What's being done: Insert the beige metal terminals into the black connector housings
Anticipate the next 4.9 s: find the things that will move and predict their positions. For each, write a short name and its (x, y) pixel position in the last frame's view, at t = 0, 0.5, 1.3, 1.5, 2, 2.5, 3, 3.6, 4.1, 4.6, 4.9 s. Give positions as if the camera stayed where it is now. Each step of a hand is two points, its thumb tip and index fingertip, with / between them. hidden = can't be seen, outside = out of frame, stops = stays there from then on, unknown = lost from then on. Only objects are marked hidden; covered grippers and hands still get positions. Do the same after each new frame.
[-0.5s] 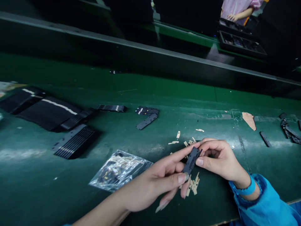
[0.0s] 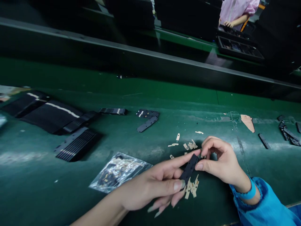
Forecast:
black connector housing: (189, 169) (189, 171) (190, 164) (189, 162) (202, 168) (245, 143) stops
small beige metal terminal: hidden hidden hidden hidden hidden (194, 182) (198, 177) (188, 158) (188, 160) (190, 161) (188, 159)
left hand: (184, 184)/(197, 154) (187, 176)/(194, 185) (190, 169)/(187, 183) (188, 166)/(189, 176) (189, 170)/(191, 164) (191, 190)/(191, 187) (194, 171)/(194, 182) (181, 152)/(181, 157) (182, 160)/(187, 167) (186, 168)/(190, 167) (185, 158)/(187, 165)
right hand: (193, 166)/(202, 161) (200, 158)/(204, 162) (195, 151)/(192, 158) (191, 166)/(194, 162) (206, 175)/(203, 164) (200, 182)/(197, 179) (201, 176)/(207, 178) (192, 159)/(190, 166) (193, 160)/(190, 166) (196, 161)/(195, 169) (195, 157)/(193, 161)

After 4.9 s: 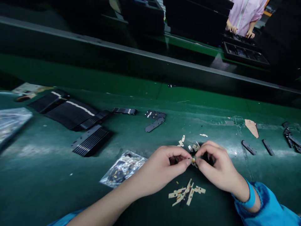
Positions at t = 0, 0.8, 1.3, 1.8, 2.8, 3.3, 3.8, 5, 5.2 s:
black connector housing: (248, 148) (248, 148) (248, 148) (248, 148) (248, 148) (248, 148) (263, 144) (264, 147) (264, 147)
black connector housing: (155, 124) (155, 124) (155, 124) (155, 124) (155, 124) (155, 124) (154, 125) (186, 152) (186, 153)
small beige metal terminal: (193, 161) (194, 161) (201, 165) (196, 160) (194, 161) (204, 156) hidden (194, 150) (193, 150)
left hand: (190, 159)/(192, 167) (187, 161)/(191, 167) (196, 166)/(192, 185) (196, 164)/(193, 167) (196, 160)/(191, 164) (181, 141)/(175, 144) (158, 129)/(154, 131) (189, 161)/(191, 141) (187, 162)/(191, 141)
right hand: (200, 160)/(198, 163) (203, 158)/(200, 164) (199, 164)/(200, 165) (196, 159)/(199, 162) (191, 166)/(196, 165) (207, 158)/(209, 160) (262, 138)/(264, 139) (195, 152)/(195, 154) (195, 153)/(195, 155)

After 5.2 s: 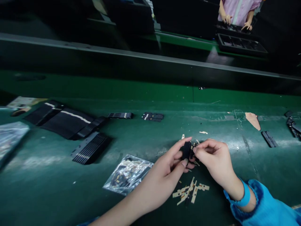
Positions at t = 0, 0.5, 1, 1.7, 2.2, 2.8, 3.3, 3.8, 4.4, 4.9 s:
small beige metal terminal: (192, 148) (192, 148) (192, 148) (192, 148) (192, 147) (202, 142) (204, 141) (194, 148) stops
left hand: (188, 161)/(190, 139) (187, 162)/(192, 140) (188, 162)/(192, 139) (188, 161)/(192, 139) (187, 161)/(191, 139) (187, 156)/(189, 136) (185, 154)/(187, 134) (190, 161)/(193, 140) (190, 162)/(194, 142) (190, 164)/(194, 141)
right hand: (195, 151)/(195, 153) (195, 152)/(195, 154) (195, 151)/(195, 154) (195, 152)/(195, 154) (195, 152)/(196, 154) (202, 144)/(205, 149) (202, 146)/(206, 150) (195, 151)/(196, 155) (195, 153)/(196, 155) (192, 150)/(196, 156)

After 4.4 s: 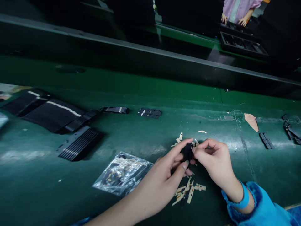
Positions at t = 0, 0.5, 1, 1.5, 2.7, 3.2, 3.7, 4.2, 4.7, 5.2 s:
right hand: (193, 152)/(195, 155) (191, 149)/(194, 156) (193, 152)/(195, 156) (192, 151)/(195, 156) (191, 155)/(195, 155) (191, 154)/(195, 155) (191, 157)/(195, 154) (191, 160)/(195, 154) (192, 157)/(195, 157) (192, 157)/(196, 158)

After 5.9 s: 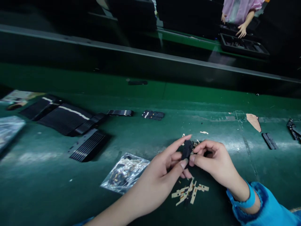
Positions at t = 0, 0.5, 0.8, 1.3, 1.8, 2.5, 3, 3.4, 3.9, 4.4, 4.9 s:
right hand: (190, 159)/(193, 155) (191, 154)/(194, 153) (193, 154)/(193, 157) (197, 155)/(198, 158) (195, 156)/(195, 157) stops

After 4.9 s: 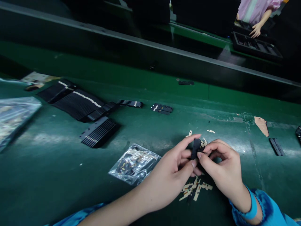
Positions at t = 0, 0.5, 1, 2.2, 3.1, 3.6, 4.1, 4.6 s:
black connector housing: (196, 149) (196, 150) (196, 151) (197, 152) (197, 154) (199, 153) (200, 149) (199, 156)
left hand: (200, 161)/(201, 138) (199, 162)/(200, 138) (199, 163)/(200, 140) (195, 163)/(202, 140) (197, 164)/(204, 142) (198, 164)/(204, 141) (200, 156)/(203, 138) (201, 157)/(206, 146)
right hand: (203, 153)/(202, 156) (203, 152)/(202, 155) (204, 152)/(202, 155) (207, 151)/(204, 157) (206, 151)/(205, 157) (200, 150)/(205, 154) (197, 154)/(203, 161) (201, 156)/(206, 167)

